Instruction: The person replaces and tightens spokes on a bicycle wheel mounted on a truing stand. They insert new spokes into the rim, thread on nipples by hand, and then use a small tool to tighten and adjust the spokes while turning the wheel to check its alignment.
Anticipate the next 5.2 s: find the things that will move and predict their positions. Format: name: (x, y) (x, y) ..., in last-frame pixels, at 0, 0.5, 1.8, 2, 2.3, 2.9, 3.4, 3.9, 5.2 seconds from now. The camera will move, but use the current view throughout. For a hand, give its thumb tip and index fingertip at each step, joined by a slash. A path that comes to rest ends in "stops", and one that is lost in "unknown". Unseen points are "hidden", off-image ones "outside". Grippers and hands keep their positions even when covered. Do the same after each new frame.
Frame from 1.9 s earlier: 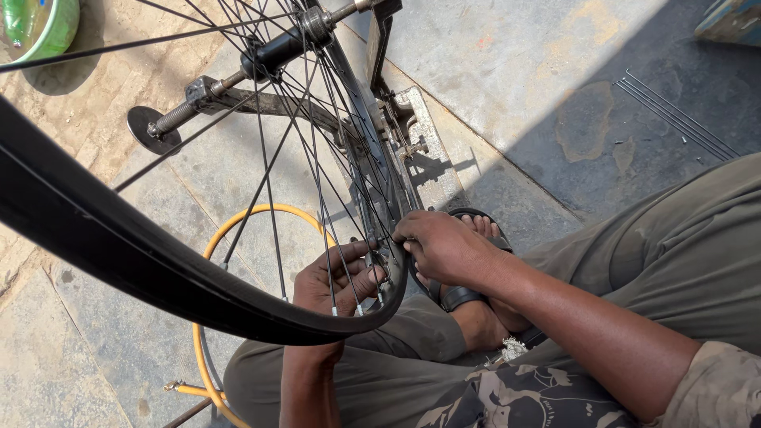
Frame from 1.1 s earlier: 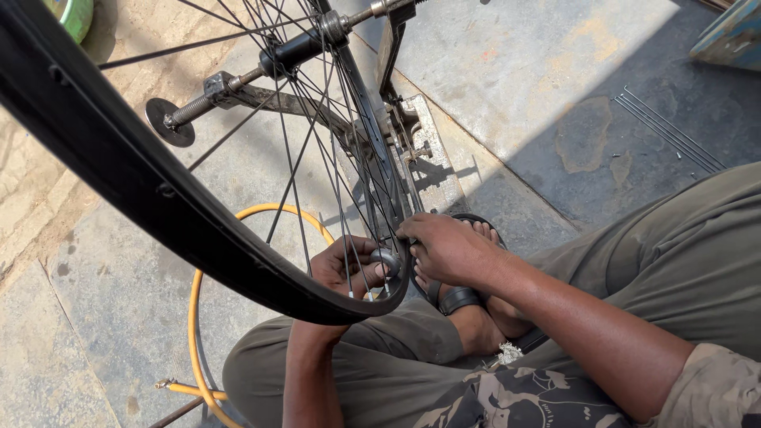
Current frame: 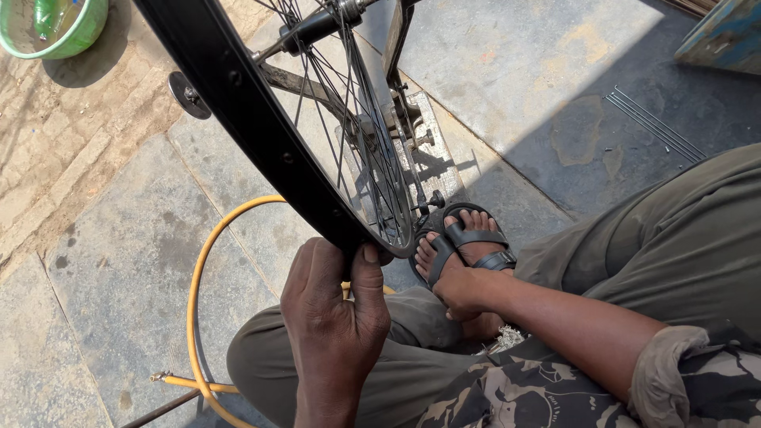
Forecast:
black spoked bicycle wheel: (315, 29) (323, 26) (326, 24) (327, 23) (321, 24) (387, 17) outside (300, 69) (330, 7)
left hand: (371, 248)/(367, 247) (413, 277)/(401, 265) (424, 284)/(411, 271) (424, 284)/(411, 272) (423, 285)/(410, 273) (423, 288)/(412, 281) (434, 285)/(433, 280) (442, 275)/(441, 271) (436, 284)/(435, 275)
right hand: (452, 318)/(448, 305) (470, 313)/(467, 307) (471, 285)/(469, 275) (470, 294)/(468, 283) (470, 321)/(468, 308) (474, 326)/(471, 311) (515, 289)/(550, 270) (482, 221)/(520, 172) (445, 244)/(455, 209)

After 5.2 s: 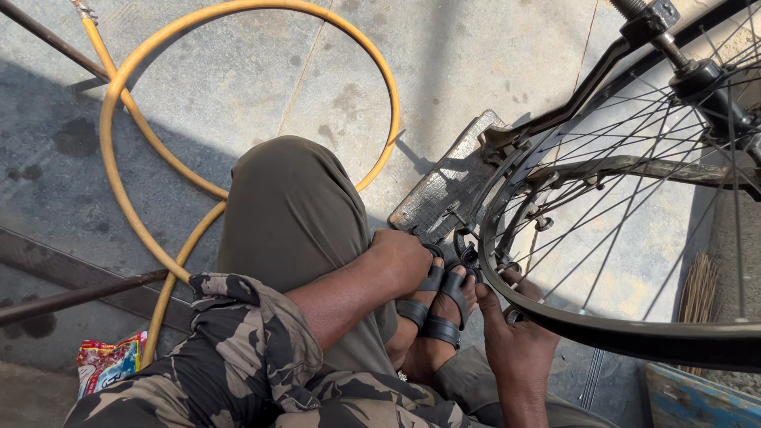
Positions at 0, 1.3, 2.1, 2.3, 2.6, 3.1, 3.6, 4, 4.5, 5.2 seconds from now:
black spoked bicycle wheel: (717, 105) (727, 105) (739, 106) (734, 103) stops
round metal spoke wrench: (514, 316) (550, 342) (576, 358) (575, 358) (589, 363) (534, 329) (536, 328) (535, 327) (572, 351) (561, 343)
left hand: (408, 282)/(409, 274) (448, 207)/(434, 196) (451, 210)/(436, 197) stops
right hand: (479, 286)/(506, 275) (532, 313)/(538, 297) (544, 326)/(569, 313) (540, 324)/(568, 310) (553, 320)/(571, 314) (493, 304)/(526, 287) (493, 303)/(527, 284) (496, 295)/(516, 283) (544, 320)/(560, 311) (530, 311)/(547, 299)

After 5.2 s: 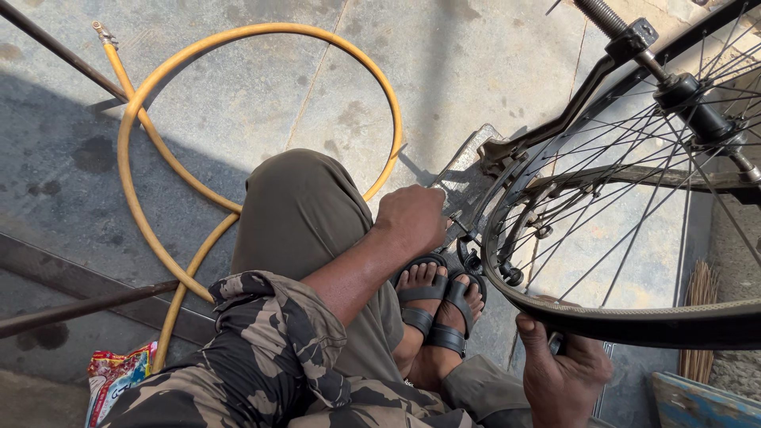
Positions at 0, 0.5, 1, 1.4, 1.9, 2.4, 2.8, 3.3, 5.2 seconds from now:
black spoked bicycle wheel: (696, 112) (703, 114) (602, 261) (596, 95) (633, 61) (641, 75) (644, 69) (645, 80) (585, 149)
round metal spoke wrench: (555, 342) (533, 328) (544, 322) (552, 317) (562, 312) (546, 256) (499, 240) (550, 257) hidden
left hand: (447, 224)/(431, 212) (468, 271)/(468, 235) (461, 402)/(458, 353) (448, 309)/(447, 281) (463, 276)/(456, 224) (460, 277)/(461, 229) (465, 271)/(465, 240) (470, 271)/(475, 246) (427, 285)/(436, 262)
right hand: (524, 313)/(540, 301) (500, 299)/(514, 287) (486, 338)/(493, 335) (560, 310)/(553, 307) (572, 315)/(574, 307) (555, 265)/(545, 243) (509, 242)/(501, 225) (553, 260)/(544, 237) (460, 256)/(476, 259)

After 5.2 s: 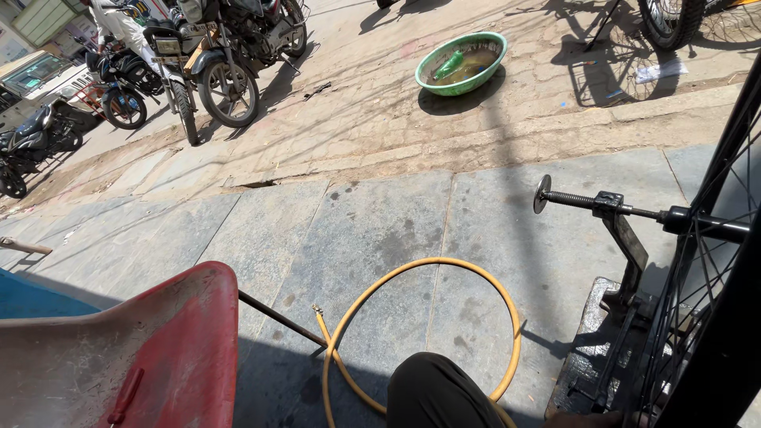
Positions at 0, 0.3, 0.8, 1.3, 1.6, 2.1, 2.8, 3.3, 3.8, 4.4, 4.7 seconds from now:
black spoked bicycle wheel: (713, 228) outside (682, 173) (687, 172) (691, 173) (704, 165) (705, 167) (705, 176) (688, 167) (698, 165) (695, 168)
round metal spoke wrench: hidden hidden (631, 370) (630, 379) (633, 376) (635, 375) (638, 371) (626, 383) (610, 366) (617, 345) (638, 359)
left hand: outside/(621, 410) outside/(629, 400) (615, 418)/(610, 406) (605, 407)/(603, 399) (604, 373)/(616, 351) (633, 383)/(655, 374) (646, 361)/(637, 355) (633, 376)/(623, 375) (620, 373)/(615, 348) (622, 343)/(617, 317) (629, 358)/(637, 336)
right hand: (629, 395)/(664, 396) (635, 399)/(673, 400) (639, 374)/(644, 370) (638, 378)/(647, 362) (649, 384)/(641, 373) (713, 383)/(704, 368) (648, 396)/(655, 383) (639, 383)/(646, 384) (677, 413)/(690, 400) outside/(680, 414) (670, 420)/(683, 407)

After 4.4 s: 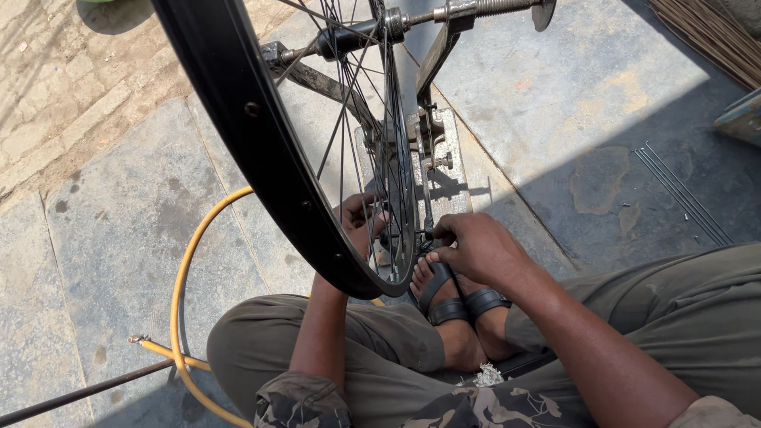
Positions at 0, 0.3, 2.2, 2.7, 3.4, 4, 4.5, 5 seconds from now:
black spoked bicycle wheel: (353, 38) (354, 42) (413, 82) (350, 55) (357, 52) stops
round metal spoke wrench: (388, 216) (405, 217) hidden (416, 229) (415, 232) (416, 224) (411, 223) (418, 228)
left hand: (388, 213)/(379, 195) (399, 220)/(397, 200) (421, 246)/(423, 261) (409, 247)/(406, 237) (409, 242)/(410, 232) (404, 240)/(404, 239) (404, 242)/(403, 240) (408, 245)/(398, 239)

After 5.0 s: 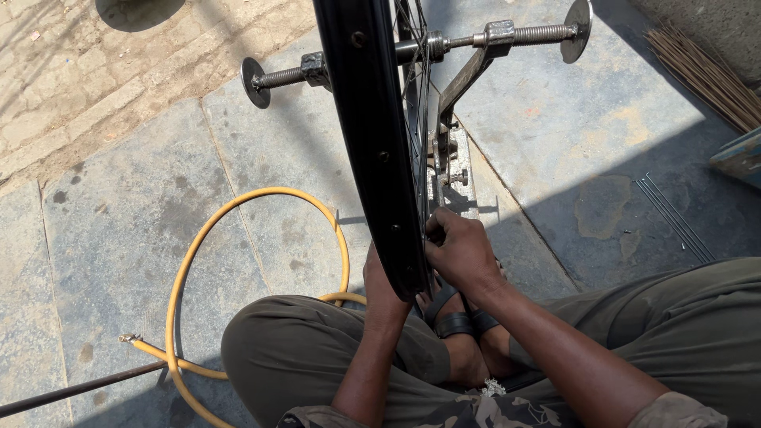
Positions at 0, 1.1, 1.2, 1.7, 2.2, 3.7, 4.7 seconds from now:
black spoked bicycle wheel: (386, 57) (430, 35) (417, 30) (400, 30) (413, 41) (417, 144) (430, 112)
round metal spoke wrench: (429, 235) (520, 158) (521, 158) (525, 162) (535, 160) hidden hidden
left hand: (416, 252)/(407, 245) (402, 220)/(392, 213) (407, 246)/(401, 240) (411, 323)/(398, 291) (370, 277)/(361, 259) (363, 248)/(351, 238) (354, 249)/(350, 235)
right hand: (417, 239)/(430, 234) (526, 158)/(529, 152) (526, 157)/(529, 152) (531, 163)/(532, 152) (542, 170)/(539, 142) (525, 248)/(528, 236) (464, 337)/(469, 299)

